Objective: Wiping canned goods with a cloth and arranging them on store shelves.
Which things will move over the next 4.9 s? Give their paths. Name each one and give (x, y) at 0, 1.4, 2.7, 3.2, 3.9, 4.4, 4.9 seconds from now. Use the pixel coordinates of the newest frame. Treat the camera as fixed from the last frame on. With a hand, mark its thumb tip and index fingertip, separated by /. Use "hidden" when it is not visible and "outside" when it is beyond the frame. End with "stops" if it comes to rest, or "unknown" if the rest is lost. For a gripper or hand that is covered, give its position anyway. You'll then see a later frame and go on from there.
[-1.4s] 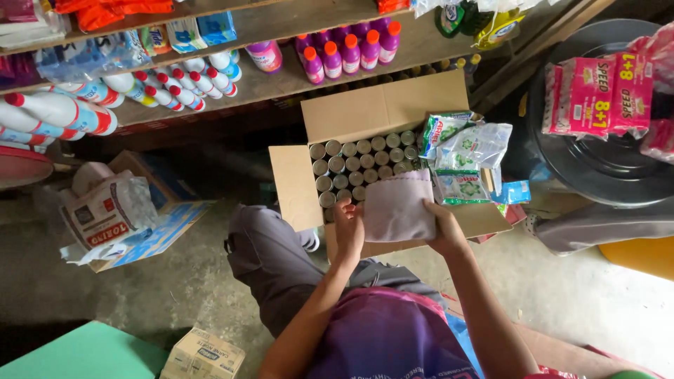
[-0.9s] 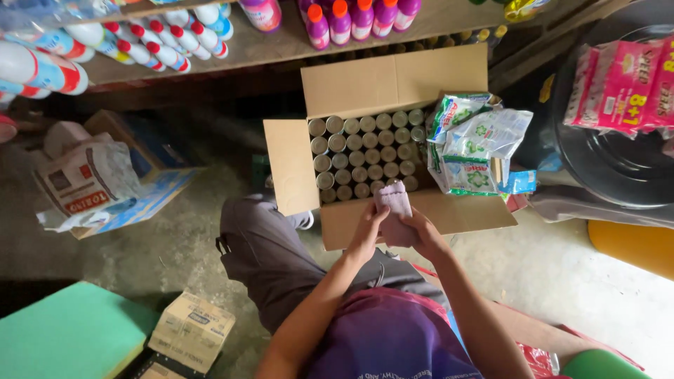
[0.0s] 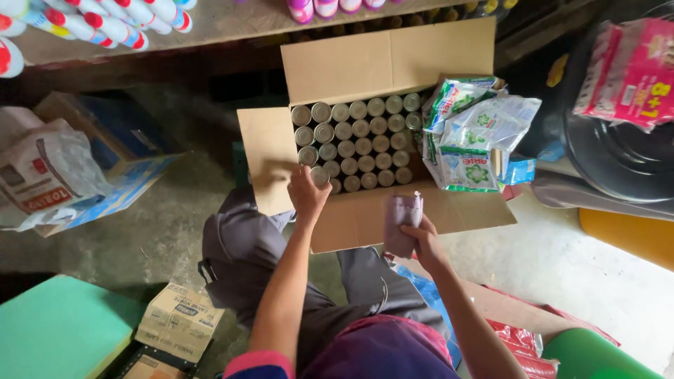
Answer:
pale lilac cloth: (402, 224) (402, 230) (394, 245) (412, 235) (397, 237) (404, 239) (392, 277)
green sardine can: (319, 177) (376, 262) (366, 271) (374, 265) (365, 241) (356, 248) (359, 250)
left hand: (328, 183)/(309, 170) (364, 219)/(381, 200) (350, 220)/(376, 226) (350, 220)/(384, 223) (346, 210)/(376, 210) (375, 254)/(353, 205) (357, 236)/(354, 217)
right hand: (404, 227)/(401, 214) (407, 252)/(414, 232) (402, 255)/(406, 242) (413, 244)/(423, 225) (403, 241)/(410, 229) (407, 236)/(414, 212) (402, 285)/(400, 258)

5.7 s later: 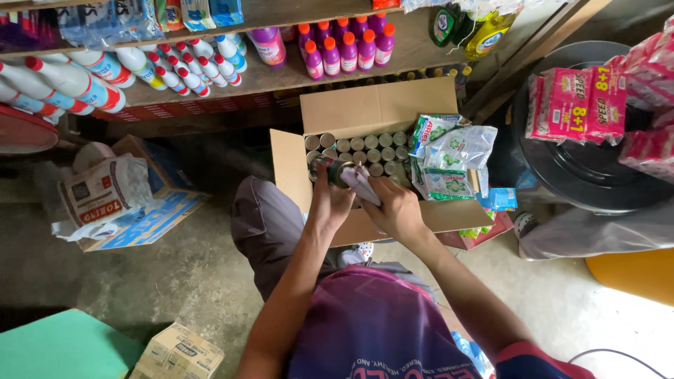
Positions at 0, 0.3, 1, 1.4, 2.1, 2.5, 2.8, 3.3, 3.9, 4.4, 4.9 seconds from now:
pale lilac cloth: (361, 185) (366, 175) (400, 168) (345, 150) (244, 96) outside outside outside outside stops
green sardine can: (340, 174) (342, 173) (343, 179) (347, 180) (213, 85) outside outside outside outside outside outside
left hand: (318, 163)/(342, 163) (320, 161)/(341, 160) (340, 180)/(346, 167) (346, 183)/(337, 152) (257, 119)/(261, 98) outside outside outside outside outside outside
right hand: (363, 201)/(366, 182) (368, 188)/(374, 172) (402, 165)/(417, 137) (359, 196)/(355, 173) (218, 135)/(213, 68) outside outside outside outside outside outside

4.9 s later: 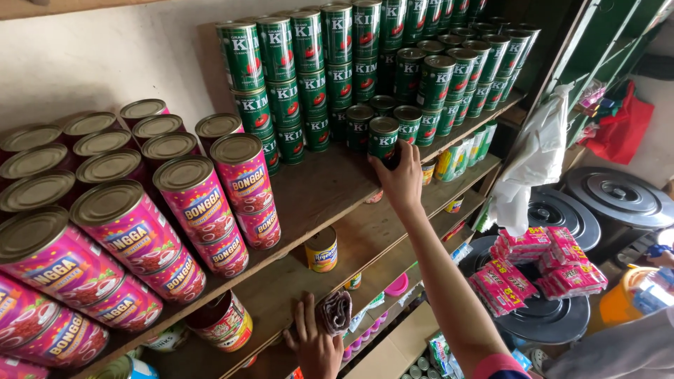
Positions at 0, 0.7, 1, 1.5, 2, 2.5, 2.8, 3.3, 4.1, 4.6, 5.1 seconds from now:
pale lilac cloth: (335, 312) (333, 316) (362, 359) outside (427, 378) outside outside outside outside outside outside
left hand: (336, 323)/(319, 304) (336, 331)/(315, 313) (366, 355)/(354, 337) outside outside outside outside outside outside outside outside
right hand: (373, 158)/(398, 141) (414, 172)/(419, 165) (410, 297)/(387, 287) outside (426, 375)/(421, 378) outside outside outside outside outside outside

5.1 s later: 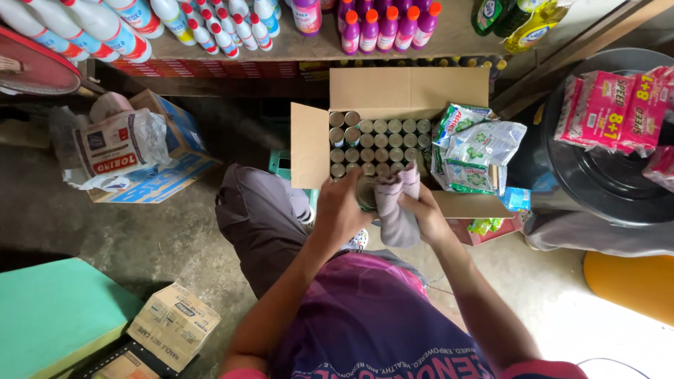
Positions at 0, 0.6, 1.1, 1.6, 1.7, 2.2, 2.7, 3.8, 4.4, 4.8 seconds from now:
pale lilac cloth: (397, 205) (382, 206) (392, 176) (394, 193) (390, 200) (404, 169) (374, 181) (390, 160) (399, 174) (386, 188)
green sardine can: (368, 194) (372, 183) (371, 184) (370, 182) (373, 181) (376, 181) (364, 198) (368, 184) (367, 183) (365, 197)
left hand: (378, 209)/(364, 169) (376, 194)/(367, 168) (379, 193)/(367, 169) (377, 189)/(367, 167) (377, 190)/(370, 169) (390, 192)/(372, 164) (351, 169)/(370, 167) (353, 163)/(373, 162) (352, 160)/(377, 163) (353, 165)/(378, 166)
right hand: (400, 196)/(389, 179) (386, 203)/(388, 184) (382, 183)/(393, 171) (386, 188)/(394, 174) (383, 194)/(389, 174) (394, 169)/(405, 157) (375, 190)/(379, 163) (388, 178)/(389, 161) (395, 175)/(400, 162) (391, 190)/(394, 172)

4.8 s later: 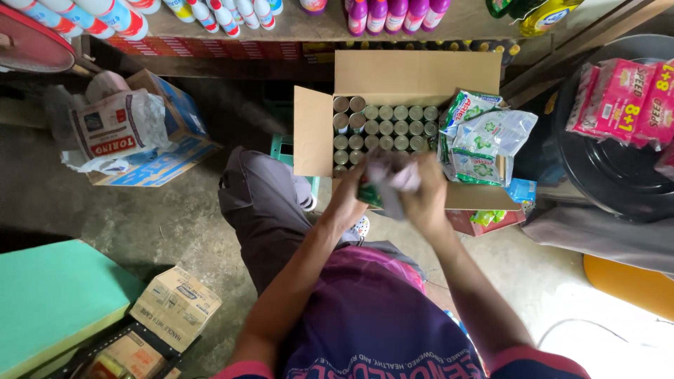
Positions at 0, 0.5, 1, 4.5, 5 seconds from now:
green sardine can: (370, 189) (366, 171) (348, 155) hidden hidden
left hand: (358, 157)/(384, 158) (350, 158)/(370, 160) (333, 148)/(357, 148) unknown
right hand: (398, 183)/(401, 165) (390, 183)/(399, 167) (381, 185)/(387, 176) unknown

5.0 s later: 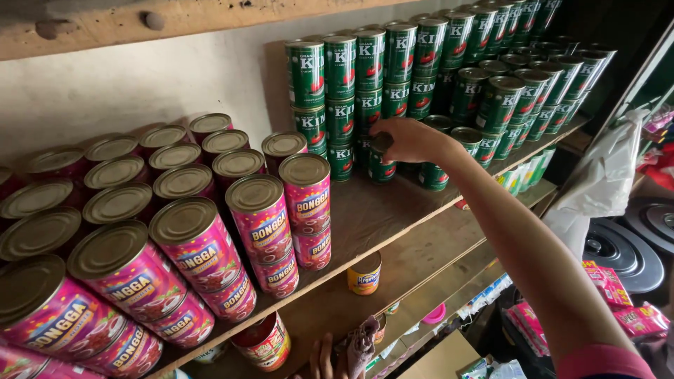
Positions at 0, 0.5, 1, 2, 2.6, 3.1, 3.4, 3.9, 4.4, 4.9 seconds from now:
pale lilac cloth: hidden (360, 347) (357, 343) (353, 356) (374, 364) outside outside outside outside outside
green sardine can: (382, 158) (381, 156) (378, 157) (381, 172) hidden hidden hidden hidden hidden hidden
right hand: (386, 162)/(372, 133) (386, 162)/(371, 134) (369, 155)/(369, 130) (404, 143)/(402, 142) (486, 291)/(475, 311) outside outside outside outside outside

